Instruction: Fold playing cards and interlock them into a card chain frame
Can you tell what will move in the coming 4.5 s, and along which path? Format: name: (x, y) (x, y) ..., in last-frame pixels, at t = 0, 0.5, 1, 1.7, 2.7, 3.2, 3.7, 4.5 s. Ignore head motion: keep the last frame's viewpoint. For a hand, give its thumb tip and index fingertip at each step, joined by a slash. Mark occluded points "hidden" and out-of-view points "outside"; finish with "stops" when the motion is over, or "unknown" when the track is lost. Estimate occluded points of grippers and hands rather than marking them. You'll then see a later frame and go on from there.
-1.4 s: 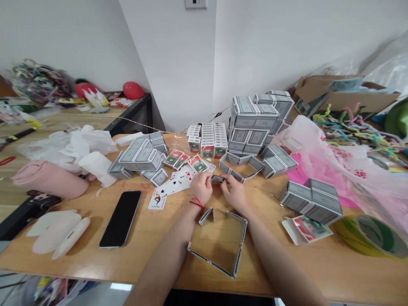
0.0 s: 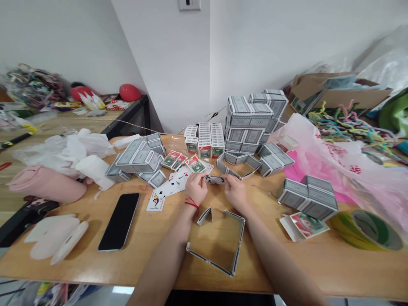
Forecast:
left hand: (204, 179)/(208, 176) (210, 177)/(206, 170) (211, 177)/(212, 178) (211, 177)/(213, 176) (212, 181)/(218, 177) (212, 180)/(214, 179) stops

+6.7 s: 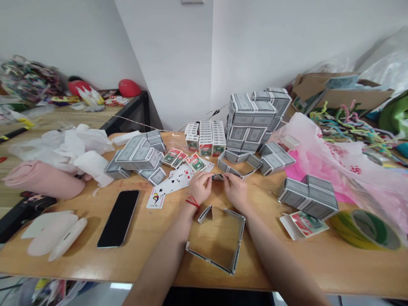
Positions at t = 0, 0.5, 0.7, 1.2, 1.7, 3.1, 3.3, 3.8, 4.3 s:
left hand: (211, 179)/(214, 177) (212, 180)/(215, 179) (213, 179)/(214, 178) (211, 178)/(213, 176) (211, 177)/(212, 176) (205, 177)/(210, 173) (209, 177)/(211, 175) (207, 177)/(211, 175) (207, 176)/(204, 165)

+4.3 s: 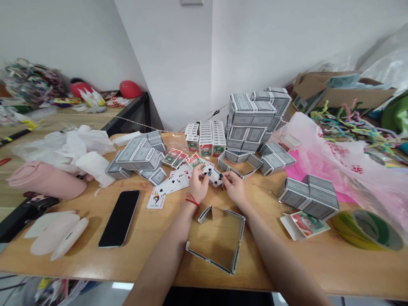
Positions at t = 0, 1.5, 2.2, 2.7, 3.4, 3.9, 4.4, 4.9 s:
black-suit playing card with grey back: (214, 176) (216, 178) (217, 181) stops
left hand: (208, 176)/(204, 166) (209, 177)/(210, 167) (210, 178)/(212, 171) (211, 177)/(213, 171) (210, 178)/(215, 176) (212, 178)/(217, 177) (211, 178)/(217, 177) (211, 176)/(216, 172)
right hand: (222, 177)/(221, 178) (221, 177)/(222, 168) (222, 178)/(221, 175) (224, 177)/(223, 176) stops

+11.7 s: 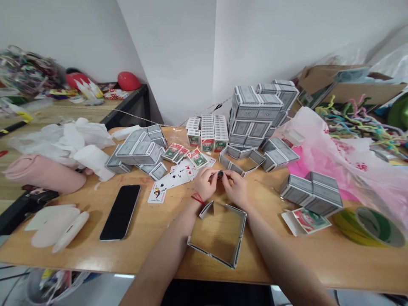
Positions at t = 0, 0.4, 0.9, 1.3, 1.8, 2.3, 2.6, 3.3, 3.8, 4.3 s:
left hand: (216, 174)/(219, 174) (214, 173)/(217, 173) (215, 173)/(217, 172) (214, 173)/(218, 172) (211, 174)/(219, 169) (215, 173)/(216, 172) (214, 173)/(216, 172) (208, 176)/(218, 171) (215, 174)/(218, 171) (210, 173)/(214, 171)

